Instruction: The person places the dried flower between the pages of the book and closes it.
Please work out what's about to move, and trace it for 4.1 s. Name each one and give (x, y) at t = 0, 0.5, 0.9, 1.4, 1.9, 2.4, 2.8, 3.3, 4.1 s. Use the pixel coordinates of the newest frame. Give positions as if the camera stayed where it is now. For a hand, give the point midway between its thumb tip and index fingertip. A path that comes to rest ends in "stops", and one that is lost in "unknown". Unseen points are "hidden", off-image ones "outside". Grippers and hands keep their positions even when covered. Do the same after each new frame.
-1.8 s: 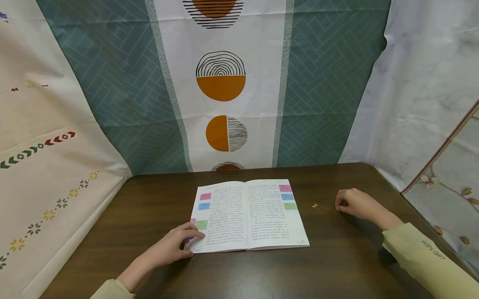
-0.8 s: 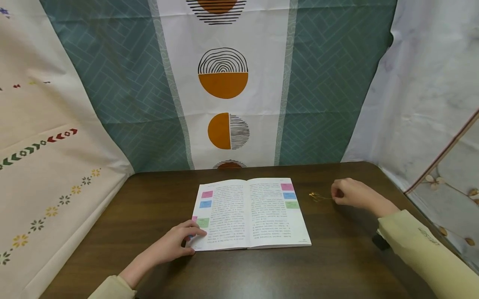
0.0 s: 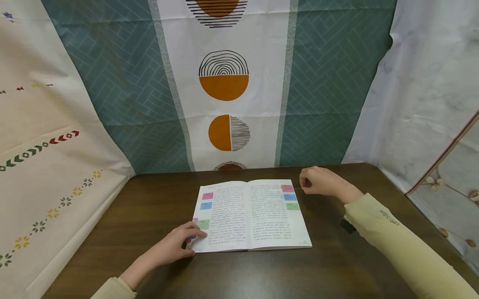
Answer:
dried yellow flower sprig: (287, 188) (273, 186) (265, 189) (262, 194) stops
right hand: (303, 189) (285, 189) (278, 191) (274, 195) (273, 199) (272, 199) (273, 201) (280, 206) (297, 230)

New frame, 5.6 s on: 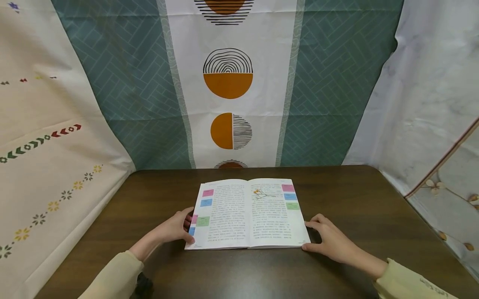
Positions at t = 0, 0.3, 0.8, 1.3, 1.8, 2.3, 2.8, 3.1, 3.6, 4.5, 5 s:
paperback book: (249, 214) (249, 215) (249, 214) (249, 214) (249, 213) (250, 211) (255, 211) (260, 212) (268, 212) (273, 211) (275, 212)
left hand: (193, 226) (193, 225) (194, 223) (193, 219) (198, 204) (209, 190) (227, 180) (236, 185) (247, 182) (286, 191) (296, 202)

